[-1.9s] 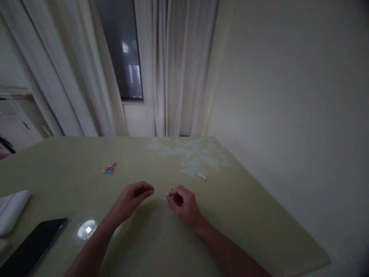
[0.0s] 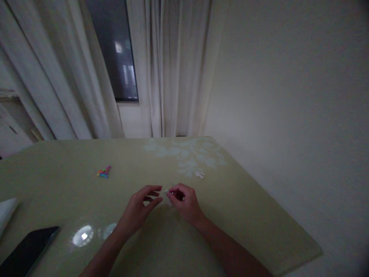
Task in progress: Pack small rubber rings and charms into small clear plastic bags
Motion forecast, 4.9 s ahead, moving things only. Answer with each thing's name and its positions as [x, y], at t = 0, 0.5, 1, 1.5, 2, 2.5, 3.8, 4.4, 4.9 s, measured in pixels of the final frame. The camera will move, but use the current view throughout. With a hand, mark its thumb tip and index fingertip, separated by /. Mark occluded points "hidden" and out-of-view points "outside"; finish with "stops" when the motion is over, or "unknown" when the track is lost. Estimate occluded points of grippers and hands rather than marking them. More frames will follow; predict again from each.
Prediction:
bunch of small colored rubber rings: [169, 193] [178, 194] [175, 195] [165, 200] [164, 200] [163, 199] [166, 197] stops
left hand: [159, 197]/[161, 190] [129, 210]/[131, 212] [135, 208]/[136, 211] [156, 204]/[154, 208] [151, 191]/[151, 194] [147, 192]/[149, 195] [139, 203]/[141, 207] [163, 198]/[165, 197] [163, 199]/[166, 197]
right hand: [168, 192]/[168, 194] [178, 197]/[178, 198] [173, 196]/[175, 198] [161, 203]/[161, 200] [163, 200]/[163, 204] [161, 200]/[160, 199] [165, 195]/[164, 199] [165, 196]/[165, 197] [167, 195]/[166, 196]

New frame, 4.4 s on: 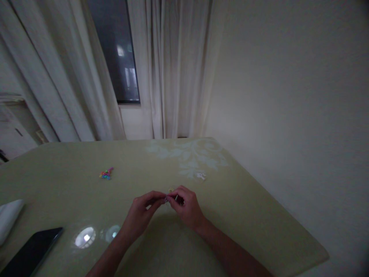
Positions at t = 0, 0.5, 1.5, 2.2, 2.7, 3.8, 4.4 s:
left hand: [164, 200]/[167, 198] [165, 201]/[168, 198] [136, 200]/[137, 202] [166, 200]/[166, 199] [166, 199]/[166, 199] [144, 217]/[146, 218] [147, 215]/[145, 219]

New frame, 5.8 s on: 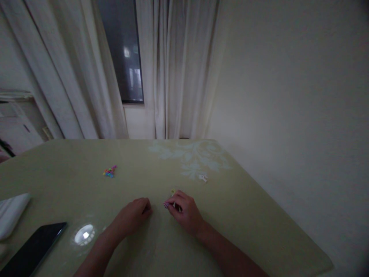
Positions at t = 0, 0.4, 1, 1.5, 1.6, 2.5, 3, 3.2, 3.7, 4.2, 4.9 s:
small bundle of white charms: [203, 178] [203, 178] [203, 178] [203, 178] [203, 178] [203, 178] [203, 178] [203, 178] [203, 178] [203, 178] [185, 191]
bunch of small colored rubber rings: [166, 205] [166, 204] [170, 201] [171, 201] [171, 199] [172, 197] [170, 199] [177, 190] hidden hidden [178, 206]
left hand: [148, 209]/[147, 213] [159, 202]/[156, 208] [167, 200]/[169, 200] [167, 200]/[170, 201] [168, 200]/[171, 201] [170, 200]/[172, 197] [169, 201]/[170, 200] [169, 199]/[169, 191] [169, 205]/[175, 196] [169, 204]/[174, 198] [169, 209]/[170, 191]
right hand: [167, 205]/[164, 205] [166, 204]/[163, 204] [168, 200]/[166, 202] [170, 199]/[169, 202] [170, 198]/[169, 201] [171, 198]/[170, 198] [170, 201]/[169, 200] [176, 189]/[175, 191] [176, 200]/[172, 202] [176, 197]/[175, 199] [185, 200]/[182, 185]

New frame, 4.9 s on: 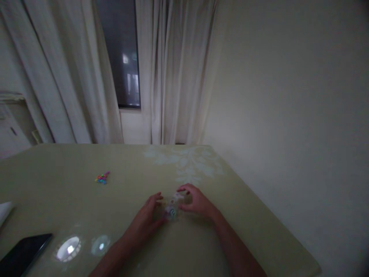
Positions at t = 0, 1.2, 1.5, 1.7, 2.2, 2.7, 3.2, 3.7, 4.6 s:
small bundle of white charms: [179, 197] [171, 197] [168, 197] [189, 181] [209, 176] stops
bunch of small colored rubber rings: [172, 212] [168, 210] [167, 207] [189, 186] [207, 181] stops
left hand: [163, 216]/[164, 198] [157, 215]/[166, 200] [157, 211]/[165, 212] [159, 208]/[161, 213] [163, 222]/[171, 217] [165, 221]/[173, 216] stops
right hand: [179, 207]/[177, 191] [170, 215]/[161, 206] [165, 213]/[160, 203] [190, 186]/[187, 183] [158, 217]/[152, 203] [160, 216]/[155, 206] stops

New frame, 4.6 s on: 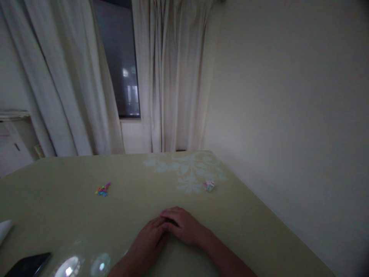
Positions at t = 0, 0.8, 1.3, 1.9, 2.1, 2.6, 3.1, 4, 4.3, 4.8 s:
small bundle of white charms: [210, 183] [210, 183] [210, 183] hidden hidden hidden [166, 219] [166, 219] [168, 217] [193, 193]
bunch of small colored rubber rings: [209, 188] [209, 188] [209, 188] [194, 202] [187, 208] [167, 227] [166, 232] [167, 232] [167, 230] [167, 222]
bunch of small clear plastic bags: hidden hidden hidden hidden hidden hidden [162, 226] [162, 225] [163, 222] [162, 216]
left hand: [168, 233]/[175, 229] [168, 233]/[176, 229] [168, 233]/[176, 228] [168, 232]/[176, 222] [168, 232]/[176, 222] [159, 233]/[163, 209] [161, 241]/[162, 218] [161, 240]/[162, 215] [159, 238]/[160, 208] [159, 227]/[161, 205]
right hand: [162, 228]/[158, 216] [162, 227]/[158, 216] [163, 227]/[158, 216] [203, 189]/[204, 179] [203, 192]/[203, 183] [164, 241]/[159, 216] [167, 247]/[165, 214] [166, 247]/[163, 211] [169, 241]/[167, 207] [188, 199]/[189, 187]

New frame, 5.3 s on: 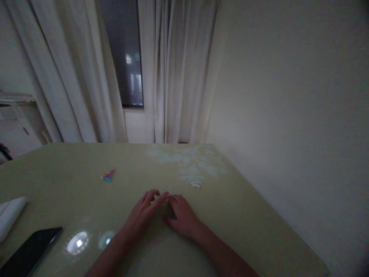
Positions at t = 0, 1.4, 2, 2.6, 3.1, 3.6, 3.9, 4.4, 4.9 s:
left hand: [152, 206]/[167, 194] [151, 194]/[142, 179] [156, 207]/[156, 202] [164, 204]/[166, 206] [159, 203]/[163, 201] [157, 219]/[163, 205] [165, 211]/[166, 210] [164, 214]/[167, 205] [166, 206]/[166, 211]
right hand: [164, 219]/[162, 201] [168, 203]/[167, 195] [167, 207]/[166, 196] [165, 203]/[163, 203] [169, 200]/[167, 199] [172, 203]/[169, 199] [174, 205]/[169, 202] [172, 213]/[169, 205] [169, 204]/[166, 207]

